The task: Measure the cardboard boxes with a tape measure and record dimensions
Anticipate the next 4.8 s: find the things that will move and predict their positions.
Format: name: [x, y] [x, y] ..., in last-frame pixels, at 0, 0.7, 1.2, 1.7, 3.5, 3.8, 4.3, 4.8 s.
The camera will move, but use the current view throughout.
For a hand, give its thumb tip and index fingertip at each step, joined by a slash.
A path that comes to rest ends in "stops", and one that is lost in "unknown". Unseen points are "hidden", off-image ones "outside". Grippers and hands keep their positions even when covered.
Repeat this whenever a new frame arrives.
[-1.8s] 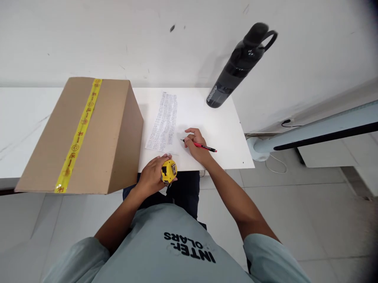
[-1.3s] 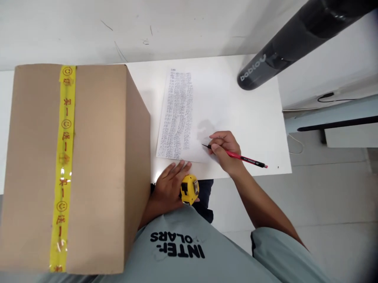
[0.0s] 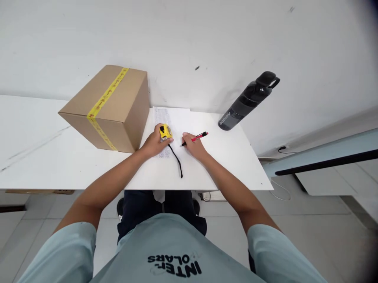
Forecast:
yellow tape measure: [165, 132] [143, 124] [157, 123] [158, 124] hidden [160, 126] [159, 127] [173, 146]
red and black pen: [195, 138] [188, 144] [186, 146] [186, 146] [187, 145] [187, 145] [184, 143] [181, 141]
left hand: [173, 140]/[165, 127] [155, 120]/[141, 118] [165, 127]/[156, 121] [166, 128]/[157, 121] unknown
right hand: [184, 134]/[187, 145] [176, 142]/[182, 151] [173, 145]/[180, 153] [174, 144]/[181, 152] [179, 142]/[185, 150] [178, 142]/[185, 151] [191, 140]/[187, 134] [182, 143]/[173, 136]

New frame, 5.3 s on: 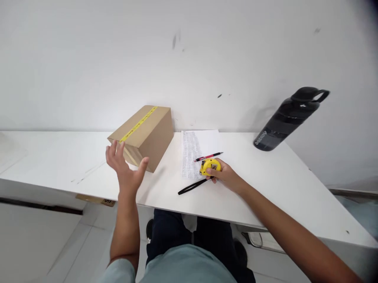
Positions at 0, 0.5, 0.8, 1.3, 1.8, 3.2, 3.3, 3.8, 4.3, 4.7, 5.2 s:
cardboard box with yellow tape: [145, 136] [148, 136] [151, 149] [156, 162] [156, 162] [156, 162] [156, 162] [154, 160] [138, 170] [153, 160] [150, 162]
yellow tape measure: [211, 167] [210, 164] [216, 161] [226, 177] [209, 173] [214, 189] [212, 209] [229, 192] [240, 186] [214, 193] [166, 205]
left hand: [153, 160]/[132, 143] [156, 151]/[144, 143] [166, 171]/[151, 158] [190, 226]/[185, 204] [108, 180]/[110, 173] [140, 201]/[142, 202] [159, 220]/[163, 228] [192, 191]/[186, 175] [110, 194]/[105, 189] [112, 172]/[113, 166] [127, 213]/[128, 219]
right hand: [205, 170]/[206, 166] [203, 165]/[210, 162] [208, 161]/[215, 160] [213, 186]/[219, 169] [200, 185]/[217, 167] [203, 198]/[215, 171] [201, 222]/[211, 186] [224, 198]/[235, 178] [238, 187]/[244, 180] [208, 201]/[221, 182] [168, 215]/[178, 184]

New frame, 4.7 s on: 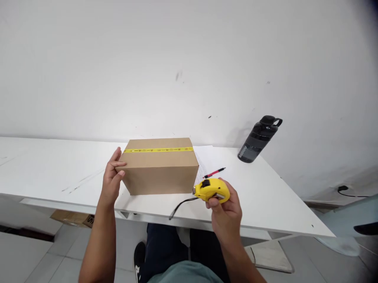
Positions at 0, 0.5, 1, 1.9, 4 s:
cardboard box with yellow tape: [158, 165] [168, 161] stops
yellow tape measure: [213, 190] [177, 196] [212, 160] [214, 200] [243, 186]
left hand: [123, 173]/[123, 168] [142, 205]/[145, 208] [107, 173]/[110, 168] unknown
right hand: [209, 197]/[217, 182] [179, 205]/[184, 181] [215, 162]/[224, 151] [218, 204]/[229, 178] [244, 196]/[262, 176]

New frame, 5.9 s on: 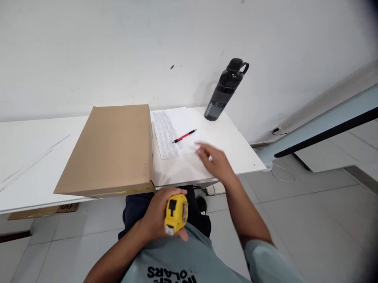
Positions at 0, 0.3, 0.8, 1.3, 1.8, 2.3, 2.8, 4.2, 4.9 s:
yellow tape measure: [176, 214] [185, 175] [175, 169] [176, 169] [177, 169] [176, 169] [176, 169] [138, 219] [139, 215]
red and black pen: [184, 136] [179, 136] [194, 144] [192, 144] [193, 144] [194, 143] [194, 143] [186, 145] [168, 150]
left hand: [191, 244]/[182, 190] [194, 191]/[187, 165] [184, 177]/[176, 157] [185, 179]/[178, 159] [185, 179]/[177, 157] [185, 178]/[177, 158] [185, 179]/[177, 157] [153, 234]/[130, 207] [128, 238]/[121, 217]
right hand: [194, 155]/[188, 148] [189, 133]/[185, 132] [175, 138]/[176, 148] [174, 144]/[179, 152] [175, 143]/[180, 152] [177, 143]/[181, 151] [177, 142]/[184, 151] [188, 140]/[187, 133] [136, 230]/[141, 209]

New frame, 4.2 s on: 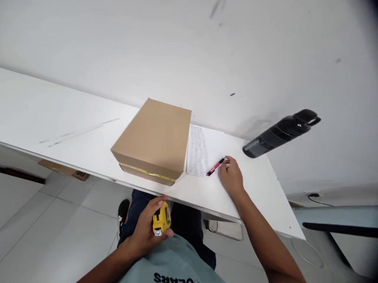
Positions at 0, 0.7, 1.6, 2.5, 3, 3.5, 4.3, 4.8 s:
cardboard box with yellow tape: [155, 141] [155, 141] [155, 141] [155, 141] [133, 146] [148, 159] [142, 149] [142, 149]
yellow tape measure: [161, 219] [169, 216] [200, 163] [195, 205] [203, 206] [212, 206] [212, 178] [207, 182]
left hand: [170, 241]/[160, 204] [150, 233]/[155, 210] [102, 149]/[114, 139] [182, 222]/[181, 220] [134, 184]/[145, 185] [110, 175]/[102, 167] [69, 141]/[78, 131] [87, 151]/[87, 143]
right hand: [222, 163]/[223, 156] [165, 230]/[168, 211] [188, 167]/[196, 162] [192, 219]/[188, 201] unknown

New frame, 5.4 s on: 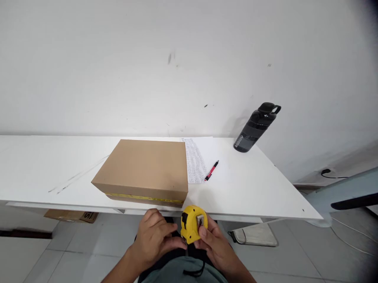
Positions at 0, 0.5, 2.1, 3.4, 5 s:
cardboard box with yellow tape: [146, 171] [146, 170] [169, 175] stops
yellow tape measure: [193, 223] [189, 217] [248, 187] [225, 178] [195, 178]
left hand: [190, 243]/[181, 229] [112, 200]/[112, 192] unknown
right hand: [199, 228]/[187, 221] [196, 214]/[183, 203] [242, 198]/[234, 190] [221, 186]/[216, 175] [189, 199]/[189, 186]

